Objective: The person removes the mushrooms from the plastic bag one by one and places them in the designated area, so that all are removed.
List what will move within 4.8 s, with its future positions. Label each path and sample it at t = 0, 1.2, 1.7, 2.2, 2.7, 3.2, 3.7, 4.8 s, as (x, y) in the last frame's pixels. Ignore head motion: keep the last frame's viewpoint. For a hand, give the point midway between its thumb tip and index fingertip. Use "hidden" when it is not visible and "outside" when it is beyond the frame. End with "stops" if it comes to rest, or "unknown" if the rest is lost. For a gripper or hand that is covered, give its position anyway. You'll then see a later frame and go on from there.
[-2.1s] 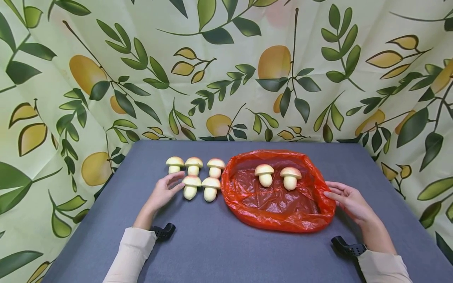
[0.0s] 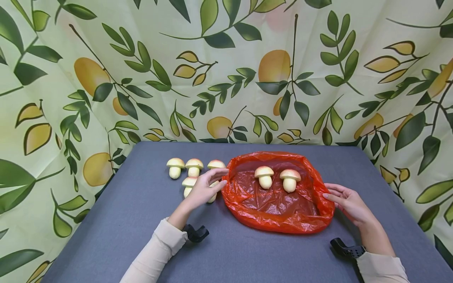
left hand: (229, 177) (255, 178) (263, 177) (268, 175) (270, 175) (270, 178) stops

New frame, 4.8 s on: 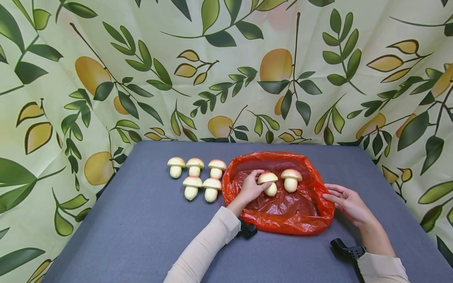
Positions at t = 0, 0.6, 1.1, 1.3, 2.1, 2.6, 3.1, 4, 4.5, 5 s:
cream toy mushroom with reddish cap: (269, 182) (267, 180) (267, 179) (266, 178) (258, 178) (247, 177) (239, 179) (223, 177) (216, 178) (205, 179)
left hand: (271, 178) (269, 175) (268, 173) (268, 173) (258, 173) (247, 173) (238, 174) (222, 172) (214, 173) (204, 174)

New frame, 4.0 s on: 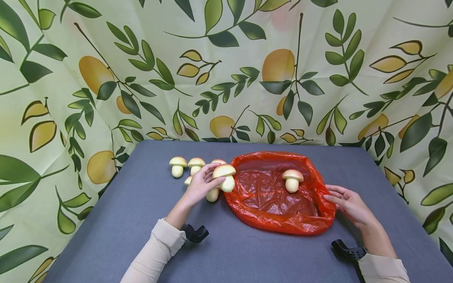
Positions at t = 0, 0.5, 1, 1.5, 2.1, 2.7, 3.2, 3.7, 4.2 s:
cream toy mushroom with reddish cap: (225, 177) (218, 178) (207, 179) (199, 177) (187, 177) (181, 180) (175, 181) (173, 182) (176, 190)
left hand: (224, 172) (216, 173) (206, 173) (197, 173) (186, 174) (180, 176) (174, 177) (172, 178) (171, 182)

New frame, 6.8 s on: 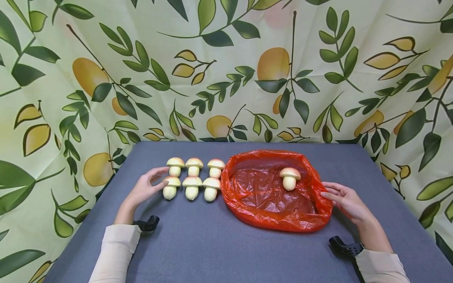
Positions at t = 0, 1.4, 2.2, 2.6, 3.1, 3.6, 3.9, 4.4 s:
left hand: (169, 176) (208, 177) (234, 181) (248, 185) (262, 185) (275, 183) (280, 180) (288, 175)

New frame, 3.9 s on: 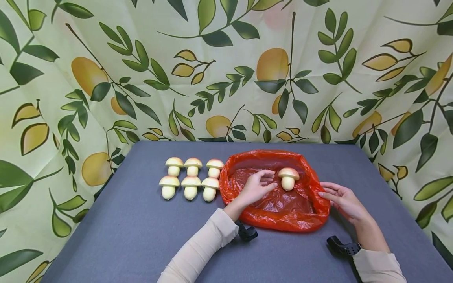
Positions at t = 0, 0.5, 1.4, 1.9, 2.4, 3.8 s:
left hand: (279, 180) (287, 175) (293, 176) (293, 179) (293, 179) (291, 174)

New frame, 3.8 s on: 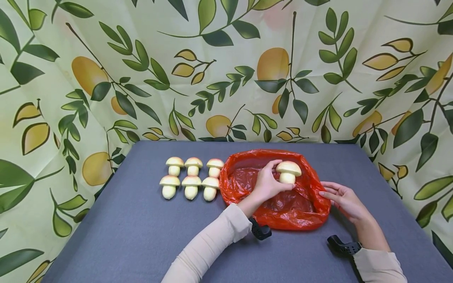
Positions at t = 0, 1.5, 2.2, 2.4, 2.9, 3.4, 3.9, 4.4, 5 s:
cream toy mushroom with reddish cap: (288, 173) (259, 181) (243, 189) (239, 190) (230, 195) (220, 199) (213, 204) (207, 209) hidden
left hand: (292, 174) (263, 182) (246, 190) (242, 192) (233, 196) (224, 200) (216, 206) (210, 211) unknown

